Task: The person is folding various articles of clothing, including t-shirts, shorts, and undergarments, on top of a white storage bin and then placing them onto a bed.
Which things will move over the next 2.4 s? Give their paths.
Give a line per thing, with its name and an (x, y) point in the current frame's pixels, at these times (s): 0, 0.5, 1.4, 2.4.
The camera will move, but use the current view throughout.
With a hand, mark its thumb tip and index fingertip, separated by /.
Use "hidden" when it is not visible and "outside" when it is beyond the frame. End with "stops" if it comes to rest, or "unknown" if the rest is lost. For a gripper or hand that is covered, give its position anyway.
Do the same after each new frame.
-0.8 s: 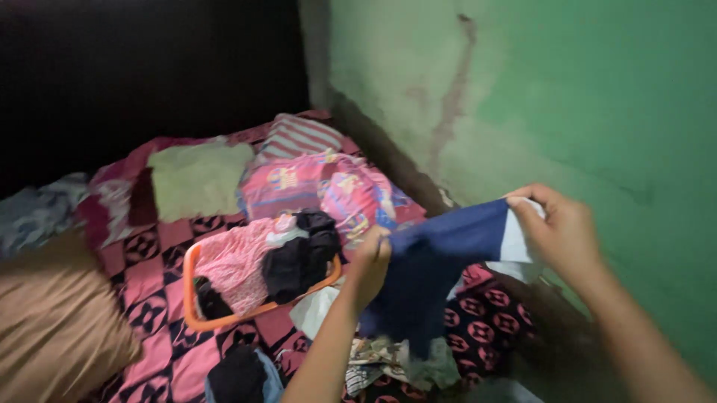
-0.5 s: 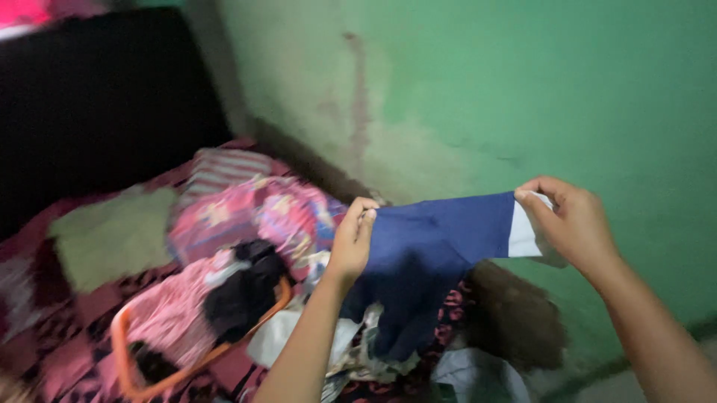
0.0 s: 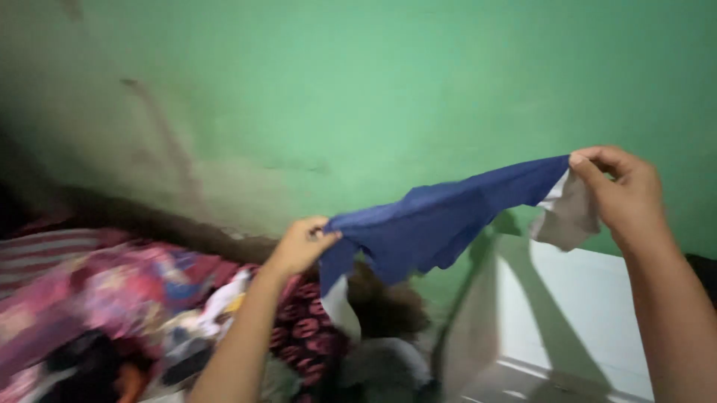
navy blue shirt with white sleeves: (431, 227) (642, 275) (600, 302) (633, 317)
left hand: (337, 241)/(337, 235) (535, 175)/(530, 179) (526, 355)/(544, 310) (476, 257)/(490, 273)
right hand: (574, 162)/(574, 159) outside (625, 370)/(628, 329) outside

